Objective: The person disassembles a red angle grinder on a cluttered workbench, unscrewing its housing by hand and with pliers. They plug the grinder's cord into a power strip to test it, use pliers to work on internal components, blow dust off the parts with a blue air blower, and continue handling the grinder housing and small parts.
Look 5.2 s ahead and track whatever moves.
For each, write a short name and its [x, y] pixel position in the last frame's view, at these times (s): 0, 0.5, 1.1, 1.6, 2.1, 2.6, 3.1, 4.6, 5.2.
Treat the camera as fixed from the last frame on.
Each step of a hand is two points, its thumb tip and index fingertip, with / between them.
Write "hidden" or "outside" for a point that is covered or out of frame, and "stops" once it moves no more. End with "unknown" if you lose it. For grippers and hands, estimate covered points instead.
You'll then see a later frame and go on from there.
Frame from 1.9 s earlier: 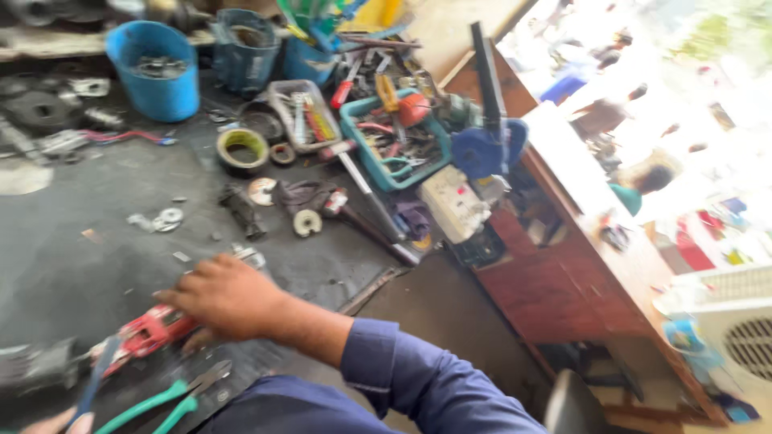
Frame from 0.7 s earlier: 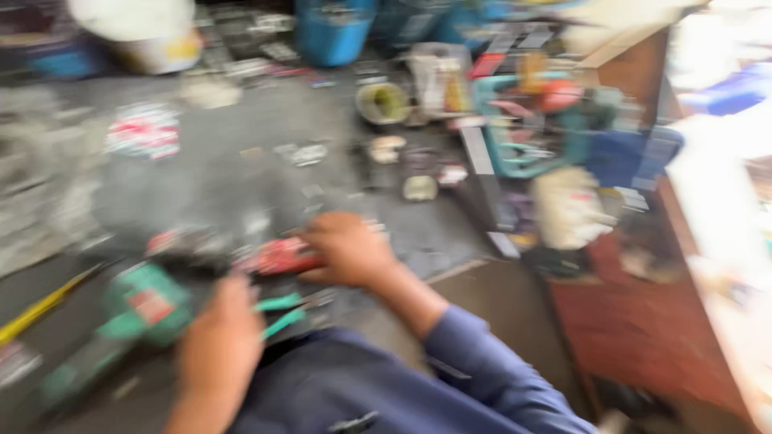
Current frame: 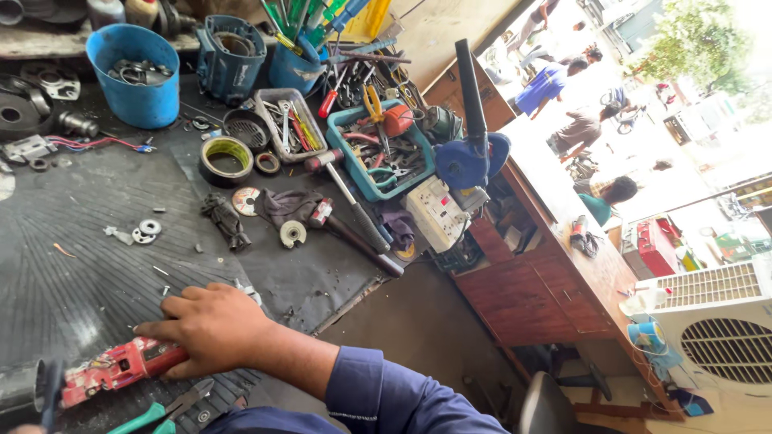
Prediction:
red angle grinder: [145, 357] [148, 358] [154, 357] [159, 357] [155, 360] [152, 376] [165, 360] [168, 365] [174, 351]
thin blue brush: hidden [58, 400] outside [70, 405] [76, 407] outside [91, 416] [78, 403] [75, 423]
right hand: [157, 385]/[118, 333] [158, 387]/[118, 335] [165, 384]/[131, 339] [168, 383]/[132, 339] [166, 387]/[130, 344] [154, 403]/[132, 357] [183, 374]/[139, 340] [178, 395]/[138, 344] [187, 383]/[177, 339]

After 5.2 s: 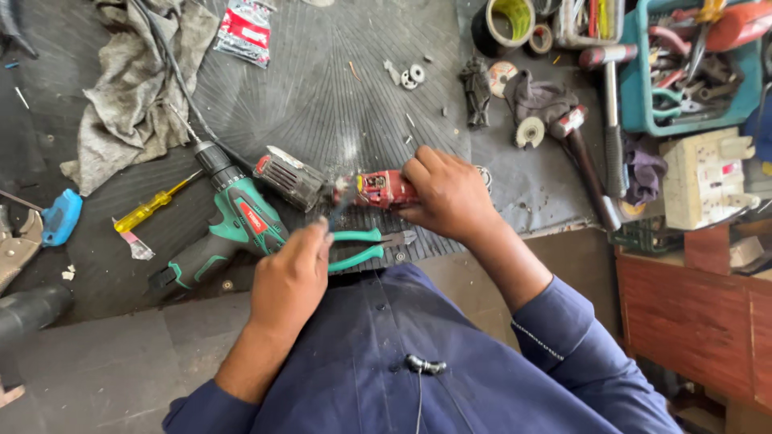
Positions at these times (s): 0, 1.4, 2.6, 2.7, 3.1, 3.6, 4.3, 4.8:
red angle grinder: [405, 188] [403, 176] [400, 159] [399, 159] [399, 158] [398, 157] [394, 157] [418, 160]
thin blue brush: [340, 206] [312, 207] [342, 190] [343, 186] [320, 193] [366, 166] [362, 191] [349, 216]
left hand: [329, 241]/[324, 226] [303, 234]/[291, 231] [340, 221]/[325, 213] [341, 217]/[326, 213] [310, 225]/[297, 232] [354, 195]/[341, 190] [355, 220]/[340, 216] [334, 226]/[329, 205]
right hand: [405, 219]/[411, 179] [408, 200]/[404, 158] [405, 180]/[405, 138] [405, 180]/[406, 139] [405, 177]/[403, 136] [404, 181]/[403, 135] [402, 183]/[405, 138] [488, 173]/[503, 126]

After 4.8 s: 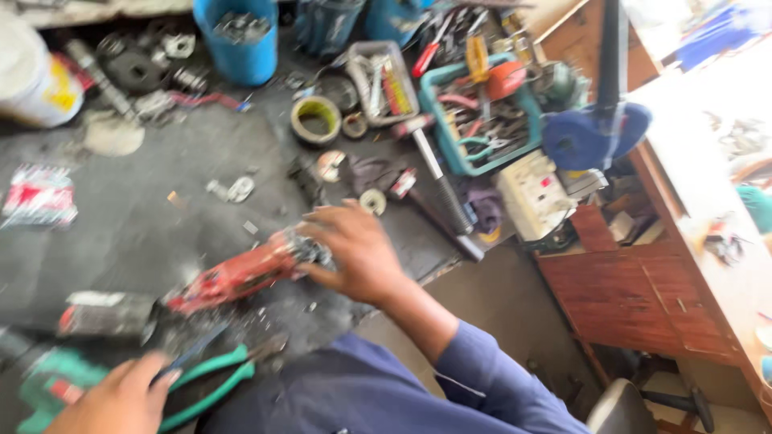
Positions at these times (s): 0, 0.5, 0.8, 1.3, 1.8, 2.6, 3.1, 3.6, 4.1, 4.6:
red angle grinder: [247, 272] [246, 256] [260, 253] [255, 255] [250, 266] [240, 305] [232, 323] [236, 315] [235, 329] [234, 328]
thin blue brush: [193, 350] [211, 323] [166, 370] [143, 358] stops
blue air blower with black nozzle: [595, 130] [595, 130] [588, 168] [527, 289] [430, 347] [395, 400] outside [389, 406] [404, 419] [406, 419]
left hand: [182, 365]/[173, 343] [219, 312]/[200, 301] [280, 286]/[249, 227] [215, 308]/[192, 264] [219, 305]/[191, 259] [186, 307]/[195, 285] [182, 351]/[201, 281] [184, 342]/[199, 293] [177, 343]/[185, 309] [178, 345]/[184, 311]
right hand: [316, 265]/[310, 223] [545, 66]/[567, 58] [512, 83]/[531, 64] [523, 252]/[512, 227] [417, 291]/[414, 258] [405, 351]/[417, 311] [395, 375]/[408, 331] [399, 354]/[413, 311] [406, 374]/[413, 324] [405, 373]/[416, 328]

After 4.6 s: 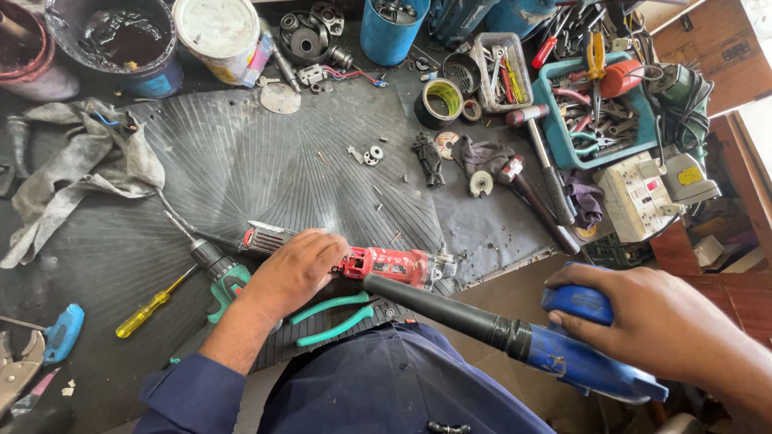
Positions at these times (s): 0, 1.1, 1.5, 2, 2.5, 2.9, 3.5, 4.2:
red angle grinder: [388, 265] [393, 246] [387, 228] [401, 228] [402, 216] [401, 214] [393, 212] [387, 250]
blue air blower with black nozzle: [564, 354] [576, 364] [560, 363] [611, 335] outside [766, 95] [632, 111] [632, 111]
left hand: [336, 274]/[352, 244] [366, 267]/[365, 231] [360, 240]/[359, 218] [403, 257]/[407, 206] [389, 245]/[390, 194] [384, 243]/[376, 197] [323, 282]/[305, 254] [338, 292]/[330, 267]
right hand: [552, 322]/[556, 288] [564, 337]/[568, 307] [551, 333]/[557, 306] [606, 309]/[607, 278] outside outside [588, 124]/[615, 96] [413, 266]/[407, 225]

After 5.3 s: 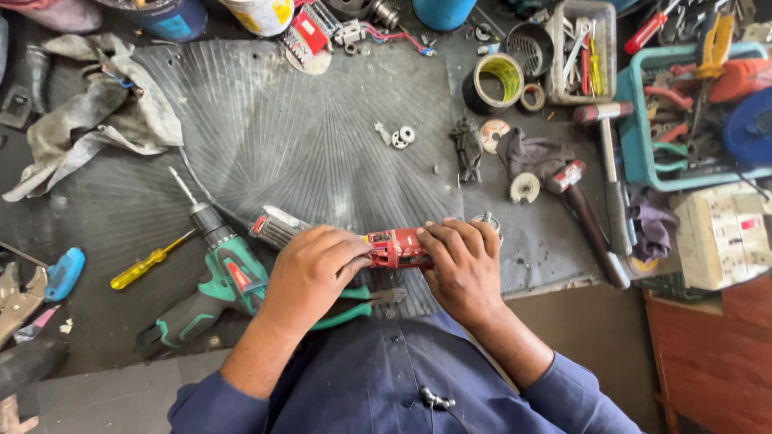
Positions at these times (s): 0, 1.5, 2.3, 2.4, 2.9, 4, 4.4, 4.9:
red angle grinder: [408, 248] [411, 270] [411, 268] [411, 267] [412, 265] [408, 261] stops
left hand: [367, 265]/[365, 248] [377, 290]/[371, 286] [372, 285]/[366, 274] [372, 283]/[367, 273] [369, 281]/[370, 273] [359, 278]/[367, 266] [369, 273]/[360, 266] [367, 272]/[361, 261]
right hand: [428, 270]/[420, 232] [417, 288]/[409, 250] [417, 293]/[406, 247] [415, 292]/[407, 247] [415, 291]/[406, 244] [399, 287]/[383, 267] stops

